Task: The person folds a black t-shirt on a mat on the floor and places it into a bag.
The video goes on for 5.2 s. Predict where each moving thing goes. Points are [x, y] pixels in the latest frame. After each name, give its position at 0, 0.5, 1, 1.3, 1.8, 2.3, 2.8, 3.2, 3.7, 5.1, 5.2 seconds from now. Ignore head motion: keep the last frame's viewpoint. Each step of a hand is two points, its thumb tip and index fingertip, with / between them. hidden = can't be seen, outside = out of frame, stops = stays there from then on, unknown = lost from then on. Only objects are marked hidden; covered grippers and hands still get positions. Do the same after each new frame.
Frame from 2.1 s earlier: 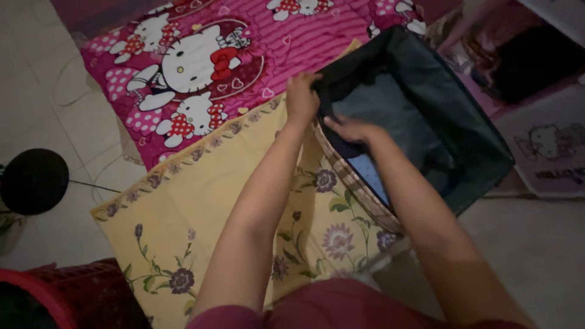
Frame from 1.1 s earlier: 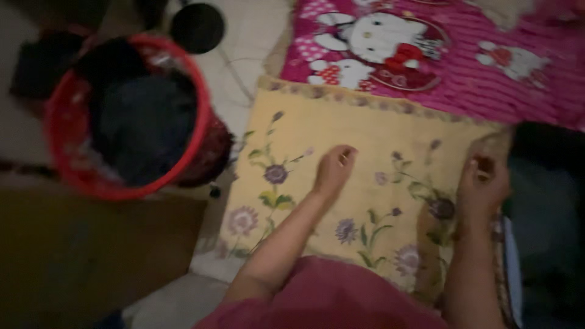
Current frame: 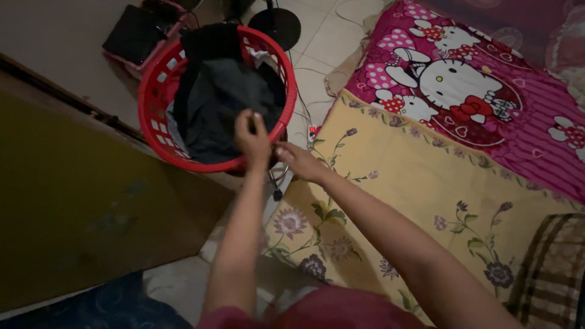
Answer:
black t-shirt with white face print: [229, 105] [299, 138] [453, 236] [439, 227] [462, 234] [465, 251] [446, 252] [451, 257] [460, 253] [469, 241] [469, 244]
left hand: [255, 115]/[252, 112] [279, 182]/[300, 169] [336, 177]/[346, 171] [410, 242]/[410, 205] [430, 245]/[428, 232] [447, 260]/[429, 252] [359, 208]/[375, 205] [402, 222]/[385, 191] [428, 202]/[433, 187] [419, 218]/[419, 208] [427, 226]/[430, 216]
right hand: [276, 152]/[276, 141] [366, 167]/[355, 167] [557, 250]/[545, 226] [489, 261]/[497, 249] [447, 262]/[457, 246] [501, 266]/[493, 250] [539, 275]/[518, 260] [491, 268]/[510, 257] [487, 235]/[492, 217] [456, 275]/[491, 243] [460, 271]/[481, 237]

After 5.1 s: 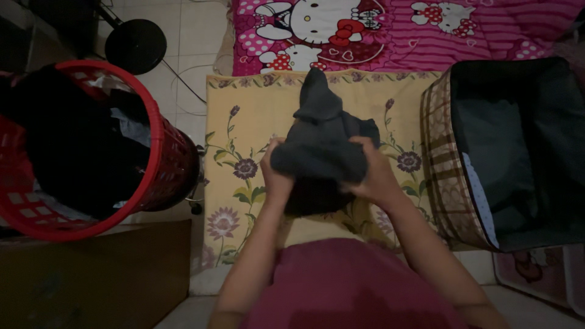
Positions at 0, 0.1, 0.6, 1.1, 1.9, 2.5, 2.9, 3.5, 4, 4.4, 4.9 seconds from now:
black t-shirt with white face print: [322, 148] [327, 150] [325, 156] [335, 167] [333, 169] [328, 172] [338, 168] [329, 166] [326, 171] [307, 163] [311, 168]
left hand: [295, 151]/[290, 143] [301, 154]/[299, 144] [302, 152]/[301, 142] [316, 169]/[310, 158] [306, 154]/[329, 157] [313, 146]/[330, 156] [328, 183]/[326, 150] [304, 161]/[310, 150] [298, 164]/[313, 161] [269, 141]/[303, 134] [243, 138]/[277, 124]
right hand: [340, 181]/[349, 140] [349, 175]/[349, 138] [349, 174]/[352, 147] [370, 155]/[361, 139] [355, 152]/[354, 138] [339, 169]/[332, 169] [369, 137]/[366, 134] [373, 139]/[364, 135] [365, 120]/[365, 107] [337, 167]/[343, 167] [378, 123]/[370, 119]

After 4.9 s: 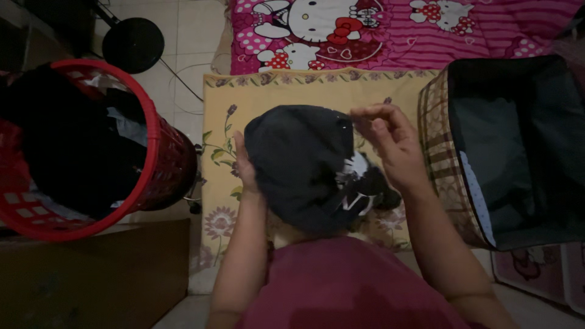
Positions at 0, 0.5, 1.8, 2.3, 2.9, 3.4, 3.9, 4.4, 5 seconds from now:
black t-shirt with white face print: [309, 167] [310, 176] [312, 163] [320, 162] [317, 166] [317, 166] [315, 169] stops
left hand: [241, 137]/[275, 123] [302, 175]/[297, 172] [268, 148]/[287, 151] [260, 153]/[279, 148] [325, 194]/[336, 181] [322, 173]/[311, 164] [302, 142]/[316, 142] [314, 160]/[318, 159] [325, 174]/[325, 171]
right hand: [376, 122]/[369, 119] [326, 175]/[338, 178] [368, 130]/[359, 131] [404, 123]/[399, 120] [344, 161]/[340, 149] [362, 145]/[362, 143] [343, 177]/[340, 156] [350, 162]/[346, 152] [346, 160]/[336, 154]

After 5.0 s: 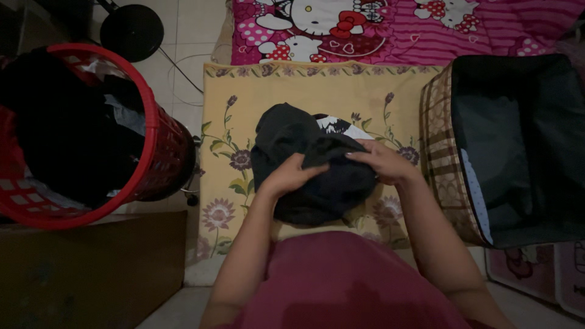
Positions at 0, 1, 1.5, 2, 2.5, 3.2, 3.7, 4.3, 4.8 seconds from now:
black t-shirt with white face print: [314, 166] [313, 165] [310, 165] [335, 171] [323, 169] [329, 170] [330, 167] [319, 169] [319, 175]
left hand: [326, 169]/[326, 167] [305, 145]/[333, 149] [326, 155]/[329, 157] [319, 164]/[309, 149] [327, 192]/[343, 183] [298, 157]/[303, 152] [262, 117]/[259, 110] [278, 112]/[276, 105] [284, 145]/[265, 133]
right hand: [348, 156]/[337, 149] [343, 158]/[343, 140] [341, 161]/[343, 162] [445, 149]/[456, 133] [359, 178]/[359, 169] [378, 165]/[383, 155] [421, 182]/[412, 174] [319, 201]/[309, 198] [346, 158]/[356, 135]

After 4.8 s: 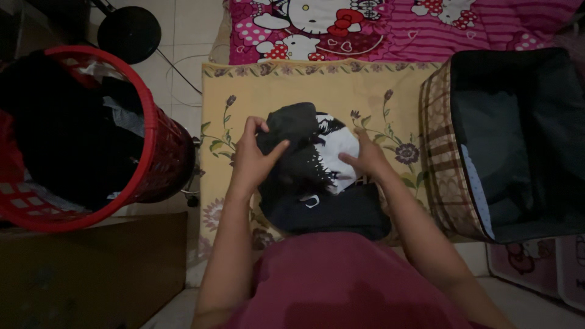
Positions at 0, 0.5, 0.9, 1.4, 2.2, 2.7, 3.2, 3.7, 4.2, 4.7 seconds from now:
black t-shirt with white face print: [318, 174] [321, 180] [321, 173] [373, 135] [355, 149] [335, 139] [328, 146] [316, 157] stops
left hand: [282, 143]/[263, 132] [302, 158]/[304, 115] [285, 210]/[263, 196] [197, 130]/[204, 126] [195, 133]/[197, 126] [194, 100]/[202, 97] [254, 151]/[247, 154] [225, 167]/[218, 164] [213, 148]/[213, 151] [210, 145]/[210, 156]
right hand: [344, 156]/[354, 133] [336, 154]/[335, 112] [349, 119]/[339, 99] [538, 97]/[534, 78] [582, 93]/[581, 72] [432, 69]/[441, 54] [397, 146]/[410, 140] [398, 183]/[413, 178] [386, 136]/[391, 140] [402, 130]/[410, 135]

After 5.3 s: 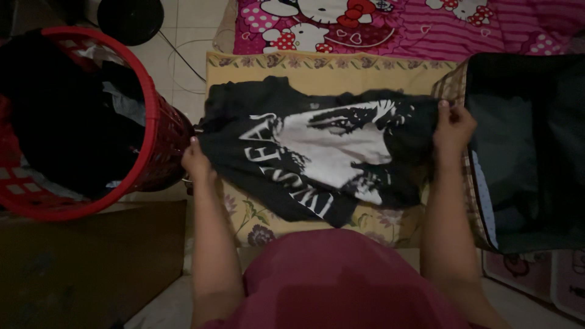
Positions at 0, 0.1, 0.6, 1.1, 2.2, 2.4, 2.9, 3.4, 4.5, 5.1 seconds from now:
black t-shirt with white face print: [320, 149] [320, 148] [316, 147] [328, 102] [308, 68] [322, 126] [313, 167] [296, 168] [236, 143] [296, 101]
left hand: [193, 137]/[203, 140] [195, 136]/[207, 139] [218, 135]/[209, 142] [66, 47]/[103, 60] [54, 62]/[70, 64] [161, 167]/[164, 165] [321, 134]/[322, 117] [353, 106]/[353, 101] [38, 46]/[45, 22] [88, 68]/[66, 32]
right hand: [440, 102]/[443, 117] [435, 104]/[441, 116] [423, 104]/[424, 106] [575, 31]/[564, 14] [580, 17]/outside [480, 89]/[496, 60] [387, 147]/[393, 119] [374, 147]/[384, 113] [395, 123]/[395, 116] [584, 50]/[562, 47]

